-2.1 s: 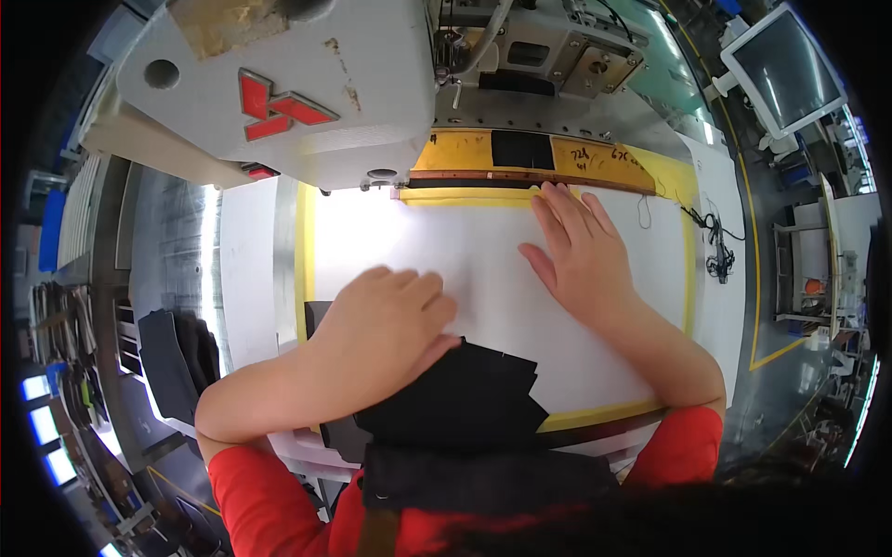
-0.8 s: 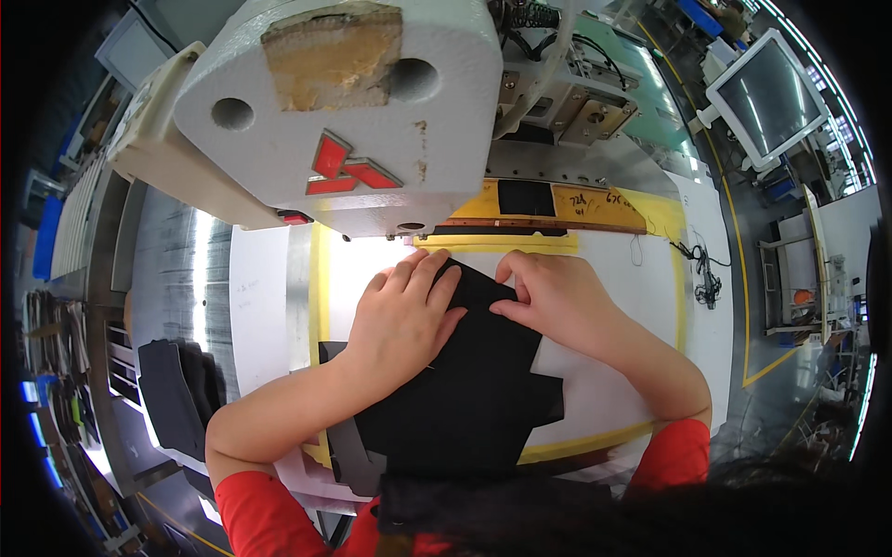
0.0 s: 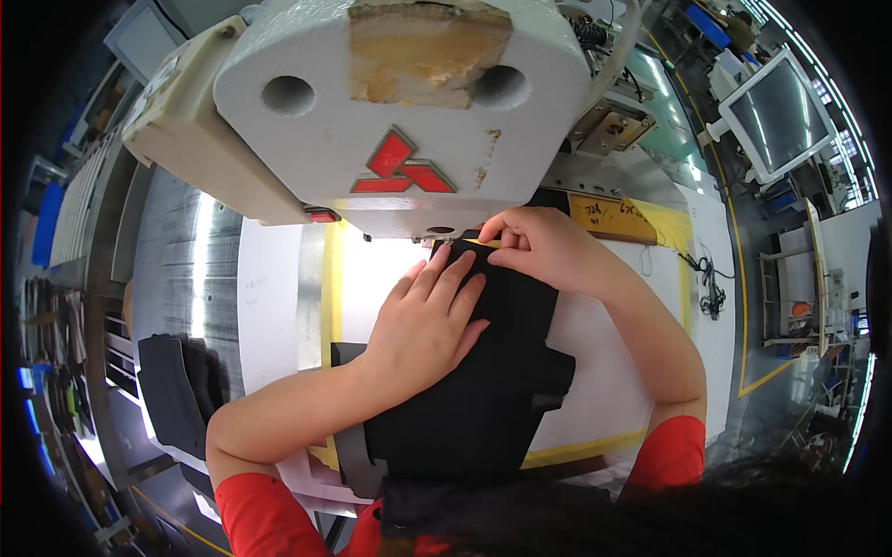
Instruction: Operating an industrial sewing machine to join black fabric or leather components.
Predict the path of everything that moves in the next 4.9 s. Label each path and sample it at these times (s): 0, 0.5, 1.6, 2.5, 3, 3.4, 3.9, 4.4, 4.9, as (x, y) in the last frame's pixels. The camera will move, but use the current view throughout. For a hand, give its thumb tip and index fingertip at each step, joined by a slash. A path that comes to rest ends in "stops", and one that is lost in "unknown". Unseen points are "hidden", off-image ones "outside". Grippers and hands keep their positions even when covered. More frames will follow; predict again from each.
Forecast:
large black fabric panel: (495, 320) (498, 310) (503, 310) (514, 303) (513, 303) (516, 301) (492, 297) stops
left hand: (474, 321)/(477, 276) (480, 329)/(477, 271) (505, 432)/(492, 416) (476, 312)/(472, 255) (472, 310)/(472, 252) (474, 311)/(470, 250) (466, 314)/(466, 251) stops
right hand: (496, 254)/(495, 246) (494, 241)/(496, 234) (491, 259)/(495, 249) (486, 235)/(494, 221) (509, 234)/(525, 225) (530, 244)/(540, 229) (496, 310)/(509, 253) (479, 309)/(488, 249) (491, 315)/(507, 254)

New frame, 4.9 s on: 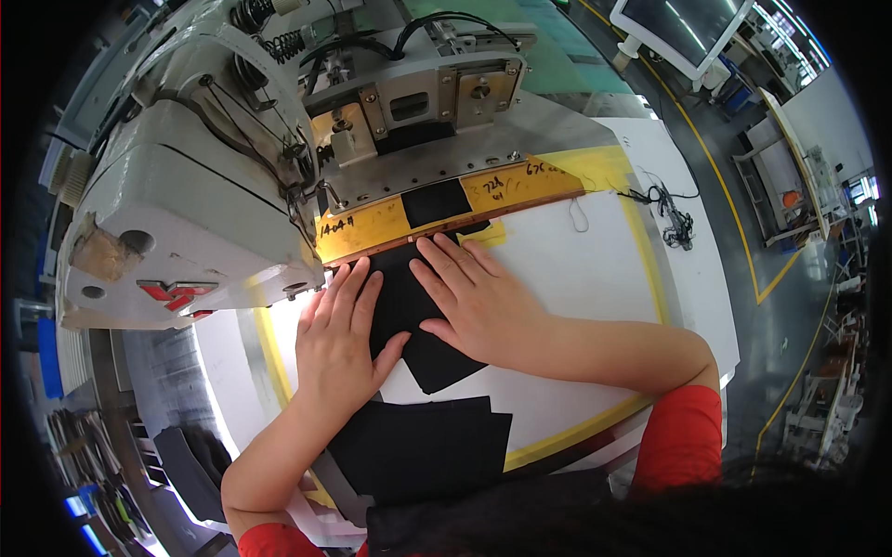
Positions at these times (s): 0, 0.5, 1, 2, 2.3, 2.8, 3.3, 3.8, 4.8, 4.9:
left hand: (400, 336)/(374, 275) (407, 338)/(377, 275) (412, 337)/(375, 279) (402, 337)/(373, 278) (397, 337)/(368, 277) (395, 336)/(366, 284) (391, 327)/(362, 286) (479, 296)/(464, 297) (470, 305)/(462, 268) (470, 305)/(463, 266)
right hand: (427, 328)/(420, 264) (439, 322)/(428, 255) (454, 312)/(442, 250) (453, 312)/(438, 252) (449, 315)/(433, 254) (452, 320)/(435, 262) (518, 307)/(489, 282) (506, 288)/(492, 274) (497, 269)/(477, 257) (492, 274)/(479, 256)

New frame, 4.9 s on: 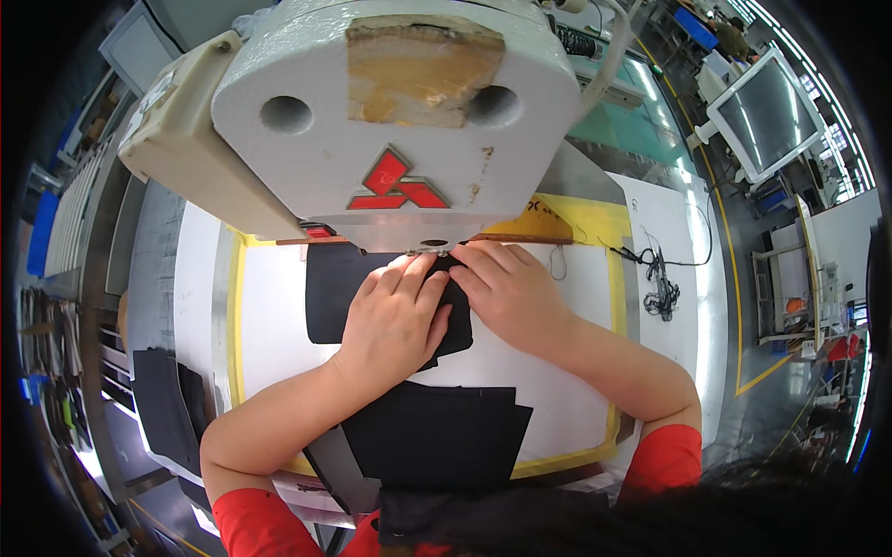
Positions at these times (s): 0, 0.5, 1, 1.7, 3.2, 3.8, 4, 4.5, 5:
large black fabric panel: (383, 302) (382, 303) (381, 303) (380, 303) (382, 298) (396, 295) (394, 300) (724, 381) (657, 456)
left hand: (438, 310)/(442, 273) (439, 312)/(442, 267) (442, 318)/(442, 268) (440, 318)/(444, 270) (418, 307)/(426, 298) (330, 317)/(337, 311) (318, 329)/(328, 320) (304, 312)/(320, 307) (299, 295)/(317, 291)
right hand: (466, 288)/(458, 267) (465, 290)/(462, 270) (476, 302)/(464, 261) (478, 301)/(463, 266) (476, 306)/(456, 285) (415, 356)/(391, 328) (435, 365)/(397, 336) (793, 381)/(797, 369) (670, 453)/(673, 445)

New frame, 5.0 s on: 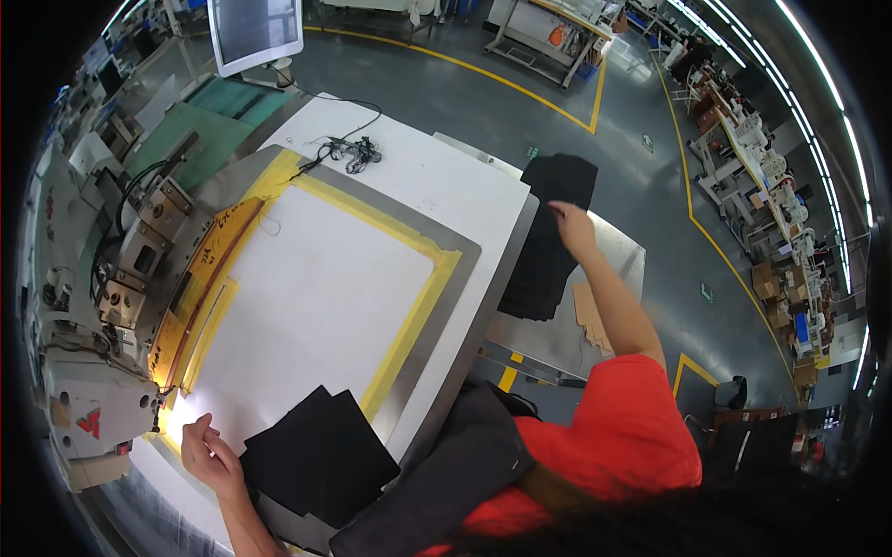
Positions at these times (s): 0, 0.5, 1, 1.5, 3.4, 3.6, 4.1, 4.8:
small black fabric piece: outside outside outside (214, 527) (203, 343) (202, 341) (202, 330) (198, 327)
left hand: (203, 430)/(205, 416) (292, 462)/(279, 451) outside (211, 515)/(217, 519) (245, 355)/(201, 333) (247, 377)/(203, 347) (243, 363)/(196, 342) (251, 366)/(199, 342)
right hand: (554, 210)/(550, 204) (455, 166)/(447, 159) (227, 376)/(221, 378) (228, 383)/(222, 388) (257, 362)/(217, 325) (246, 359)/(209, 316) (265, 342)/(227, 305) (261, 335)/(228, 305)

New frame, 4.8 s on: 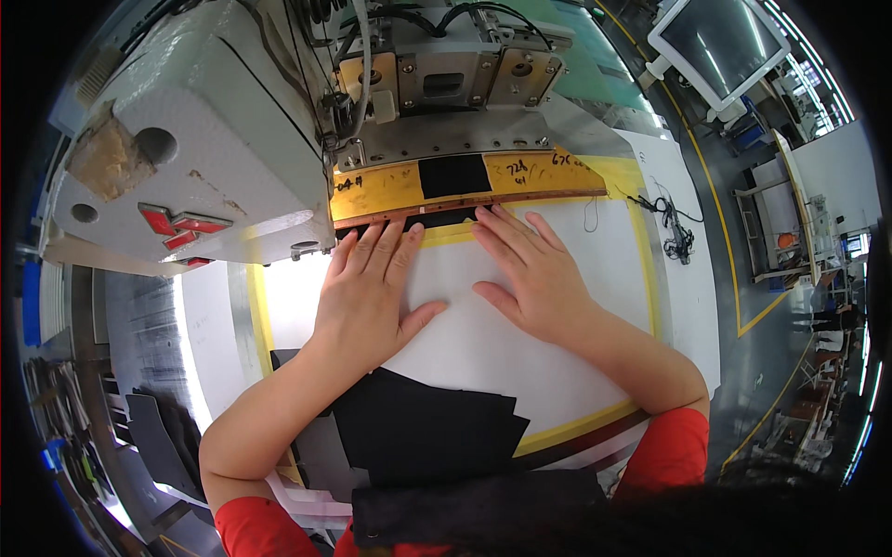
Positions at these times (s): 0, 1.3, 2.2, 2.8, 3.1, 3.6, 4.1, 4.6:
small black fabric piece: (439, 219) (419, 223) (424, 223) (411, 227) stops
left hand: (439, 302)/(410, 224) (432, 303)/(406, 241) (412, 303)/(389, 243) (422, 303)/(397, 246) (422, 303)/(395, 246) (393, 329)/(389, 282) (398, 427)/(389, 409) (389, 397)/(395, 370)
right hand: (479, 287)/(478, 228) (483, 283)/(483, 227) (480, 286)/(484, 232) (484, 283)/(482, 230) (485, 282)/(481, 230) (488, 276)/(482, 227) (474, 312)/(460, 274) (441, 377)/(430, 364)

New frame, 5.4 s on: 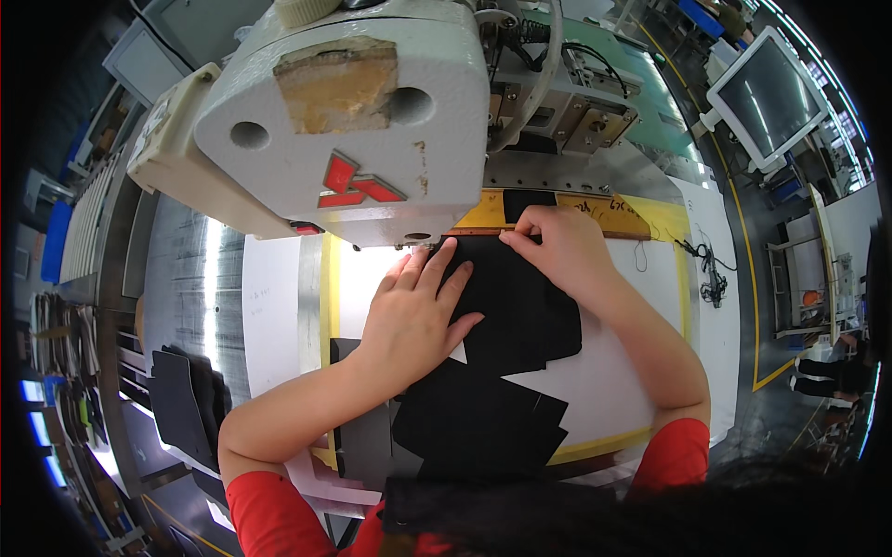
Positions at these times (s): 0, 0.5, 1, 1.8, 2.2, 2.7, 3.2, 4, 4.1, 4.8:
large black fabric panel: (505, 304) (508, 305) (483, 297) (487, 299) (483, 301) (489, 302) stops
right hand: (504, 237)/(526, 237) (514, 237)/(534, 231) (496, 311)/(499, 256) (512, 301)/(508, 256) (511, 297)/(508, 255) (518, 295)/(514, 252) (519, 295)/(518, 253) (514, 296)/(510, 254) (515, 297)/(509, 254) (557, 321)/(544, 273)

